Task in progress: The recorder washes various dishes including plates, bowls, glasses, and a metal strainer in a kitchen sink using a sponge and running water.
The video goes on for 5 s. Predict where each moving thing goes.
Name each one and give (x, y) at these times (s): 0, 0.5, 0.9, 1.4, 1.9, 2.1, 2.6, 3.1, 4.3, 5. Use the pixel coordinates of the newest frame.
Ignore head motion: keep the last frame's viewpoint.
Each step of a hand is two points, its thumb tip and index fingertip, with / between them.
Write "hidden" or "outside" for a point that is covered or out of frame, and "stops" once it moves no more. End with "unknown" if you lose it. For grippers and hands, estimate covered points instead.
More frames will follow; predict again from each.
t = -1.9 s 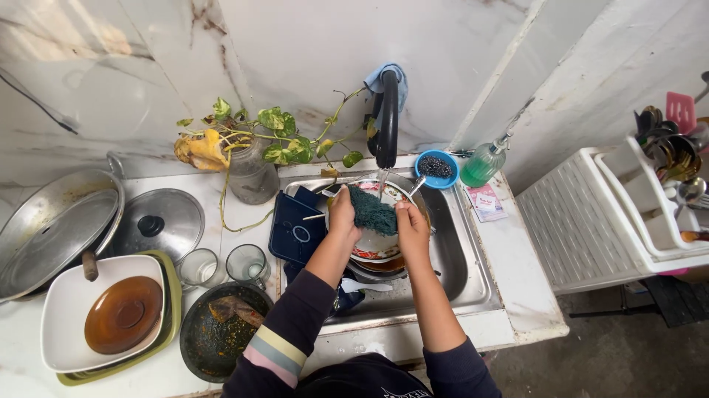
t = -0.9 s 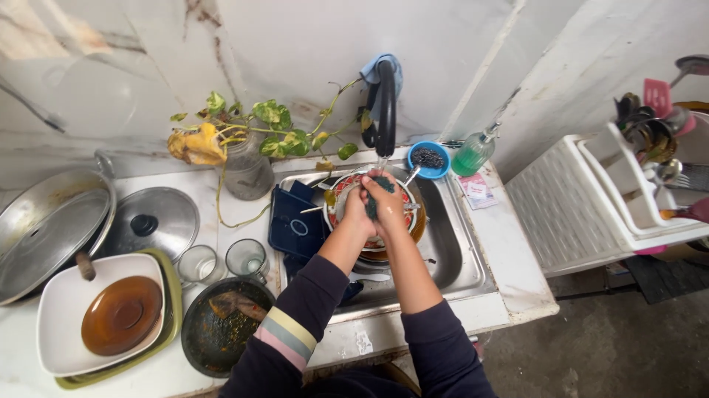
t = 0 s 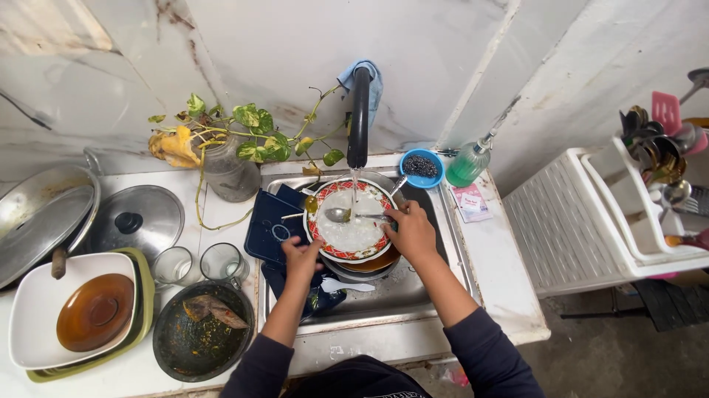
dark green scouring sponge: (393, 224) (424, 223) (438, 226) (421, 204) (421, 217) (425, 219) (427, 214) (422, 211) (485, 133) (485, 134)
white bowl with red patterned rim: (350, 220) (336, 226) (325, 224) (335, 216) (338, 212) (338, 206) (339, 210) (326, 215) (451, 186) (446, 181)
metal spoon: (357, 216) (378, 222) (390, 219) (379, 180) (375, 196) (383, 207) (382, 200) (399, 213) (378, 206) (378, 206)
left hand: (320, 239)/(300, 237) (319, 245)/(310, 231) (310, 227)/(289, 200) (321, 211)/(312, 179) (325, 213)/(315, 180) (328, 214)/(315, 180) (326, 223)/(312, 191) (305, 236)/(289, 212) (444, 195)/(420, 175) (438, 190)/(416, 169)
right hand: (383, 226)/(386, 215) (413, 222)/(418, 219) (427, 223)/(432, 222) (406, 192)/(409, 194) (408, 209)/(412, 211) (413, 214)/(418, 215) (416, 209)/(420, 210) (414, 211)/(421, 209) (485, 131)/(490, 128) (486, 128)/(491, 128)

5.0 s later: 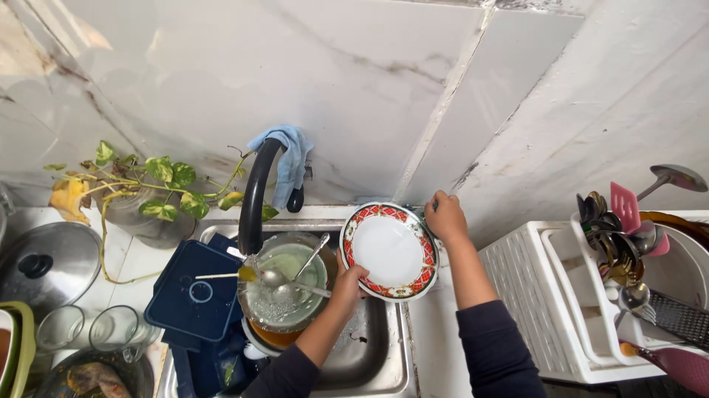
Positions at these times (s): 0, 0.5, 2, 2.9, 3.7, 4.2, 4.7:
dark green scouring sponge: (434, 203) (438, 202) (241, 312) stops
white bowl with red patterned rim: (389, 251) (386, 253) (285, 296) (272, 322) (273, 290) (286, 284) (298, 279)
pink printed sachet: hidden hidden (430, 278) outside outside outside outside
left hand: (364, 271)/(348, 242) (358, 271)/(342, 242) (231, 307)/(246, 294) (224, 313)/(226, 288) (188, 311)/(195, 297) unknown
right hand: (429, 202)/(434, 202) (432, 202)/(440, 201) (424, 277)/(441, 274) outside outside outside unknown

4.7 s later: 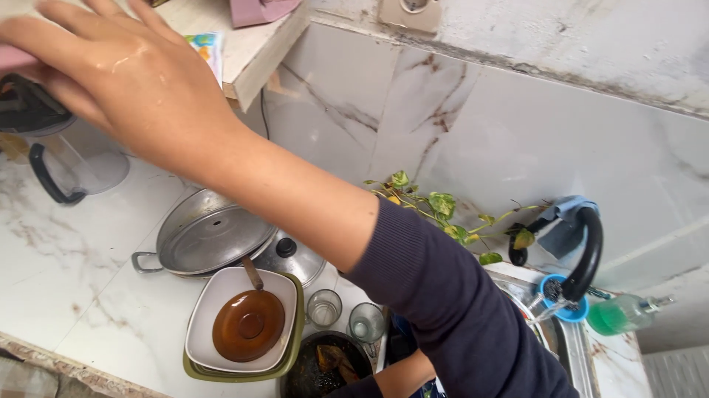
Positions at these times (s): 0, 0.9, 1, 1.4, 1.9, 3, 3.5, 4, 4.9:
dark green scouring sponge: (473, 311) (473, 311) (473, 311) (473, 311) (473, 311) (473, 311) (473, 311) (473, 311) (455, 307)
white bowl with red patterned rim: (518, 318) (485, 313) (484, 311) (489, 308) (495, 319) (481, 324) (483, 315) (485, 315) (481, 326)
pink printed sachet: (204, 53) (204, 53) (204, 53) (204, 53) (204, 53) (260, 161) hidden hidden hidden
knife with pink handle: (22, 57) outside outside outside hidden hidden hidden hidden hidden
left hand: (443, 313)/(440, 302) (446, 302)/(444, 291) (447, 300)/(444, 288) (450, 299)/(445, 289) (453, 306)/(448, 296) (237, 183)/(233, 180) unknown
right hand: (55, 71)/(15, 19) outside outside outside (556, 359)/(538, 358) (505, 360)/(497, 353) (503, 348)/(499, 345) (513, 354)/(504, 354) (465, 331)/(474, 302)

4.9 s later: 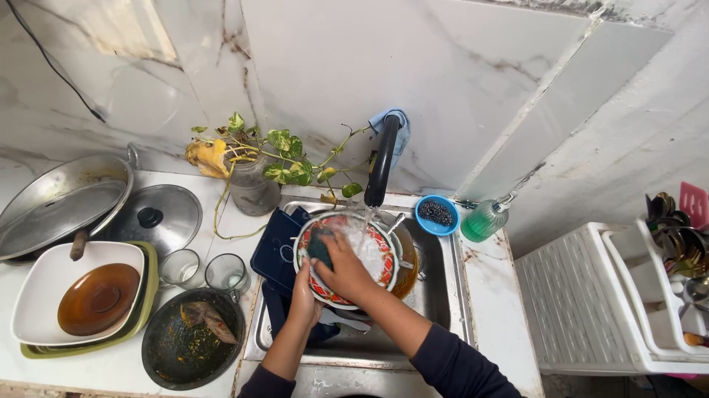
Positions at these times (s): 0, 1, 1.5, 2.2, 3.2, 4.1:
dark green scouring sponge: (321, 248) (370, 237) (428, 213) (504, 181) (381, 232) (352, 208)
white bowl with red patterned rim: (347, 260) (304, 253) (347, 268) (445, 229) (408, 224) (362, 248)
left hand: (306, 261)/(324, 258) (275, 270)/(278, 258) (307, 274)/(321, 269) (418, 227)/(425, 231) (365, 221)/(380, 221) (314, 243)/(330, 239)
right hand: (315, 267)/(325, 238) (366, 210)/(364, 221) (373, 176)/(378, 173) (503, 173)/(511, 177) (387, 225)/(385, 208) (343, 236)/(343, 210)

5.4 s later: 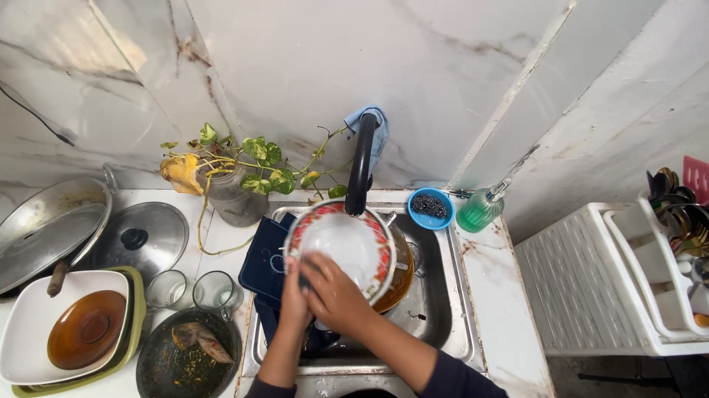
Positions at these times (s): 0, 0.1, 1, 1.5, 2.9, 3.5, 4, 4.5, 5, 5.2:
dark green scouring sponge: (305, 279) (321, 284) (343, 294) (362, 284) (333, 276) (317, 258) hidden hidden hidden (301, 291)
white bowl with red patterned rim: (340, 253) (321, 246) (329, 248) (329, 245) (331, 261) (350, 268) (327, 280) (335, 282) (336, 281) (336, 274)
left hand: (293, 260)/(314, 251) (277, 257)/(299, 248) (291, 263)/(298, 251) (295, 262)/(301, 249) (295, 267)/(313, 259) (302, 274)/(317, 268) (282, 282)/(300, 277) (290, 282)/(307, 278) (293, 281)/(312, 275) (292, 277)/(310, 272)
right hand: (311, 285)/(305, 258) (327, 299)/(317, 278) (349, 296)/(343, 285) (356, 292)/(353, 282) (336, 276)/(325, 251) (312, 272)/(308, 246) (369, 174)/(375, 172) (353, 176)/(356, 174) (341, 218)/(342, 208) (313, 288)/(306, 265)

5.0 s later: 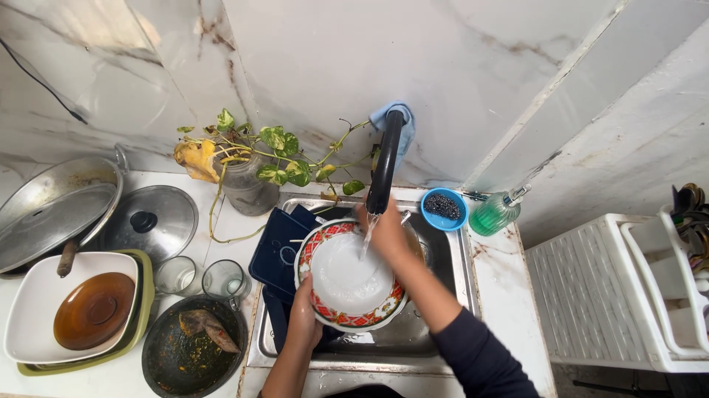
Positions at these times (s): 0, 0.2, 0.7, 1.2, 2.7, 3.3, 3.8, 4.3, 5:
dark green scouring sponge: hidden (319, 283) (340, 299) hidden (403, 254) (447, 262) hidden hidden (382, 316)
white bowl with red patterned rim: (351, 274) (351, 267) (342, 273) (334, 264) (355, 248) (382, 253) (365, 241) (379, 242) (361, 277)
left hand: (309, 273)/(327, 267) (307, 268)/(325, 263) (292, 265)/(317, 262) (292, 266)/(305, 262) (297, 239)/(316, 232) (328, 244)/(338, 245) (380, 278)/(320, 247) (374, 285)/(331, 240) (328, 257)/(350, 254)
right hand: (361, 212)/(362, 201) (331, 282)/(325, 258) (349, 332)/(329, 304) (391, 234)/(383, 241) (392, 252)/(396, 252) (432, 251)/(416, 247) (409, 245)/(397, 238) (420, 247)/(407, 242) (371, 318)/(375, 304)

